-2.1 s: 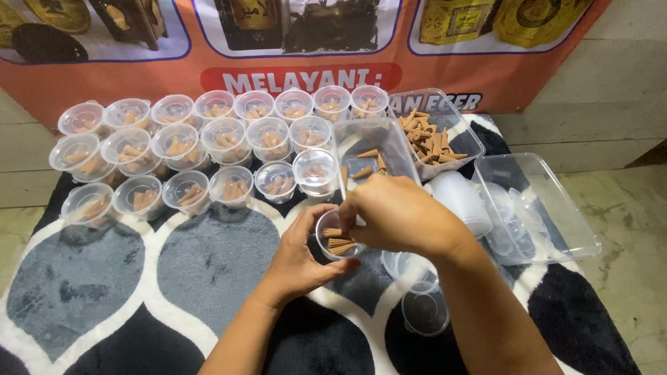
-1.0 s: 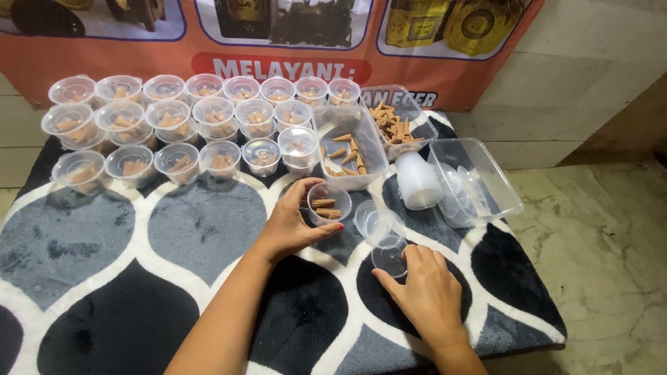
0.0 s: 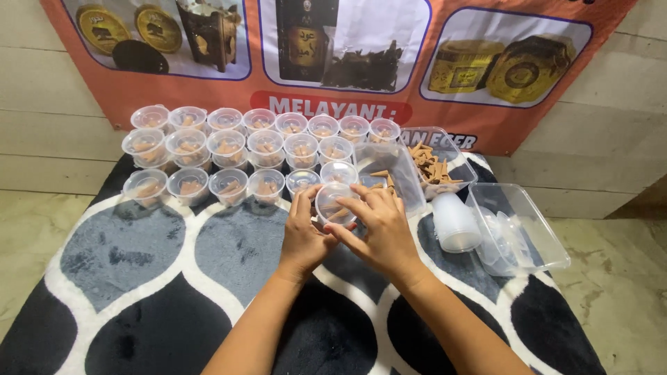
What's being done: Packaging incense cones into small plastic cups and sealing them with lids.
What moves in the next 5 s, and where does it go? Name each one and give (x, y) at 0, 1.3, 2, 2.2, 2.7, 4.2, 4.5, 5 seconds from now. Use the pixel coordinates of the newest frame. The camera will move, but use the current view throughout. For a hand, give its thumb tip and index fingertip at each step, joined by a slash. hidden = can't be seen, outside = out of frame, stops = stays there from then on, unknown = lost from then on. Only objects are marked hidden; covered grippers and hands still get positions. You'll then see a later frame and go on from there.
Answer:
small clear plastic cup: (336, 207) (346, 218) (349, 224) (351, 226) (365, 216) (349, 222) (349, 222) (351, 216)
round clear plastic lid: (337, 202) (353, 212) (355, 219) (358, 221) (369, 211) (351, 217) (351, 217) (353, 211)
left hand: (344, 225)/(324, 187) (343, 233)/(333, 200) (356, 231)/(340, 207) (352, 229)/(336, 213) (342, 233)/(349, 203) (348, 214)/(332, 203) (348, 213)/(332, 203) (346, 219)/(328, 203)
right hand: (330, 228)/(337, 203) (337, 234)/(352, 194) (340, 228)/(364, 195) (339, 229)/(364, 201) (346, 224)/(379, 191) (356, 216)/(355, 193) (357, 215)/(356, 192) (361, 211)/(363, 200)

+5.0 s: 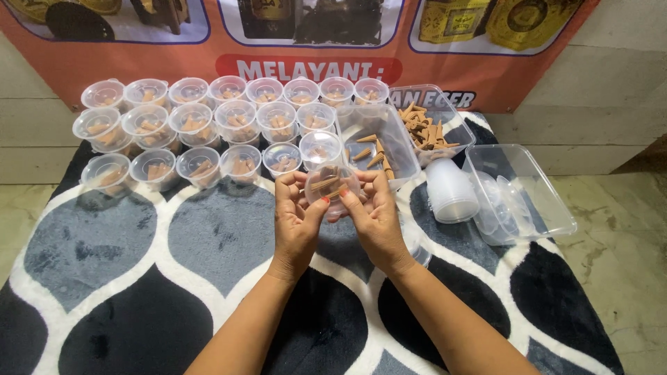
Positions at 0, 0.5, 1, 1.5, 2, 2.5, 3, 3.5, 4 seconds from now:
left hand: (328, 197)/(308, 180) (328, 203)/(313, 176) (318, 193)/(320, 175) (318, 193)/(323, 177) stops
right hand: (343, 188)/(345, 175) (336, 196)/(345, 175) (331, 204)/(333, 178) (336, 198)/(342, 178) (341, 194)/(348, 183) (339, 194)/(351, 189) (335, 201)/(345, 176) (345, 196)/(352, 190) (339, 197)/(350, 182)

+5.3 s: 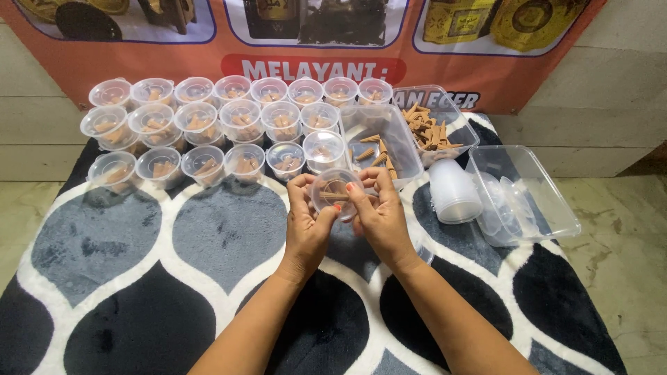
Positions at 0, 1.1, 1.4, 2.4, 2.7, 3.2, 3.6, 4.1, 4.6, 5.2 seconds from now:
left hand: (335, 210)/(316, 182) (321, 193)/(324, 172) (317, 192)/(325, 166) (338, 204)/(334, 178) (331, 202)/(322, 177) (323, 197)/(320, 174) (323, 197)/(320, 180) (334, 212)/(319, 187) (327, 203)/(318, 179) (329, 192)/(322, 176)
right hand: (354, 184)/(355, 178) (333, 198)/(342, 166) (350, 189)/(350, 171) (355, 185)/(353, 179) (355, 186)/(358, 186) (337, 195)/(348, 182) (352, 186)/(354, 190) (354, 183)/(355, 184) (341, 189)/(347, 182) (348, 185)/(346, 175)

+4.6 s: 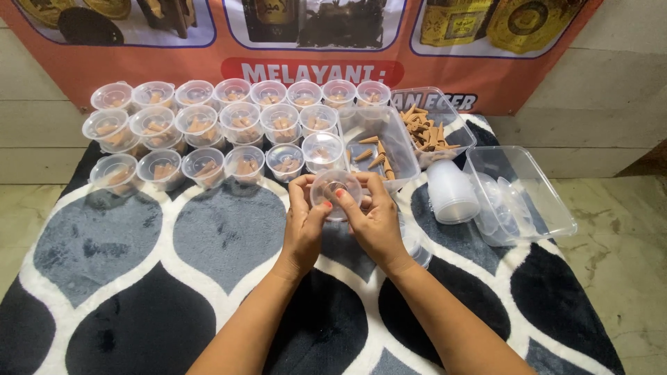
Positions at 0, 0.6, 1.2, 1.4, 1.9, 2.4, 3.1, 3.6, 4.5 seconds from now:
small clear plastic cup: (336, 196) (333, 196) (286, 174) (270, 169) (282, 152) stops
round clear plastic lid: (336, 192) (333, 192) (286, 171) (269, 164) (281, 146) stops
small clear plastic cup: hidden hidden hidden hidden hidden hidden hidden (452, 208) (366, 219)
left hand: (325, 203)/(316, 180) (328, 193)/(321, 177) (311, 193)/(262, 164) (289, 183)/(247, 159) (279, 178)/(244, 160) (273, 189)/(252, 166) (264, 189)/(256, 167) (265, 183)/(257, 168) (382, 245)/(360, 187)
right hand: (339, 190)/(345, 182) (346, 186)/(344, 175) (350, 184)/(343, 189) (351, 188)/(345, 190) (347, 189)/(343, 189) (347, 189)/(343, 190) (472, 200)/(455, 187) (463, 199)/(464, 206) (385, 199)/(374, 196)

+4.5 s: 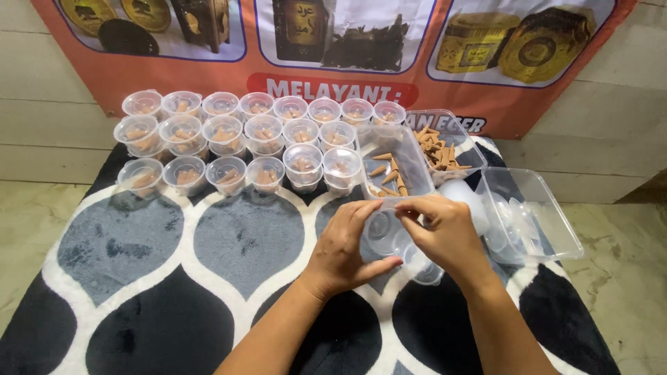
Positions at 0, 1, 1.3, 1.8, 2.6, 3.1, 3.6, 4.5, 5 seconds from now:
small clear plastic cup: (386, 232) (359, 222) (359, 217) (357, 217) (362, 217) (360, 216) (354, 214) (358, 216) (359, 216)
brown incense cone: hidden (381, 163) (372, 201) (354, 225) (359, 222) (358, 220) (351, 222) (358, 228) (360, 228)
brown incense cone: hidden hidden hidden hidden (389, 176) (374, 174) (350, 222) (356, 221) (357, 221)
left hand: (401, 258)/(382, 201) (367, 248)/(350, 199) (373, 242)/(350, 194) stops
right hand: (403, 214)/(393, 211) (392, 172)/(390, 178) (391, 199)/(383, 216) (371, 223)/(370, 231) (404, 184)/(397, 179) (386, 172)/(386, 177) (360, 227)/(360, 227) (392, 195)/(394, 194) (396, 177)/(395, 178)

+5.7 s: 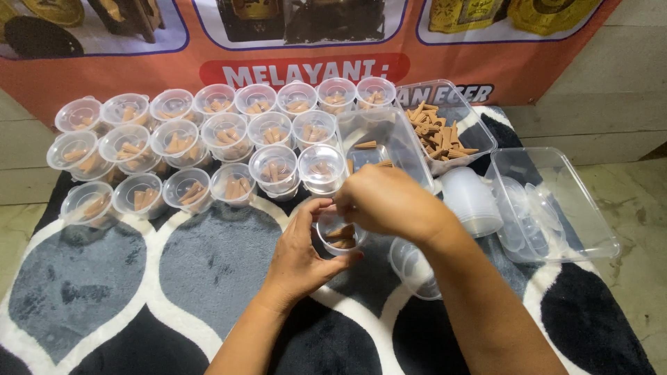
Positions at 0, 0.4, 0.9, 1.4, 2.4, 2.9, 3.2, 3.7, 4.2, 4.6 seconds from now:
round clear plastic lid: (425, 277) (425, 277) (425, 277) (425, 277) (425, 277) (425, 277) (425, 277) (425, 277) (423, 275) (440, 278)
brown incense cone: (342, 230) (344, 229) (345, 230) (344, 231) (345, 233) (346, 234) (345, 235) (345, 239) (347, 245) (343, 245)
brown incense cone: hidden hidden (371, 193) (335, 212) (340, 226) (342, 226) (342, 228) (343, 230) stops
brown incense cone: hidden hidden hidden hidden (366, 194) (376, 184) (338, 224) (339, 228) (340, 235) (338, 234)
right hand: (347, 216)/(350, 220) (379, 188)/(379, 191) (369, 192)/(370, 192) (344, 208)/(344, 209) (366, 197)/(369, 195) (377, 178)/(372, 175) (350, 219)/(340, 219) (416, 249)/(420, 244) (416, 295)/(432, 270) (438, 308)/(441, 274)

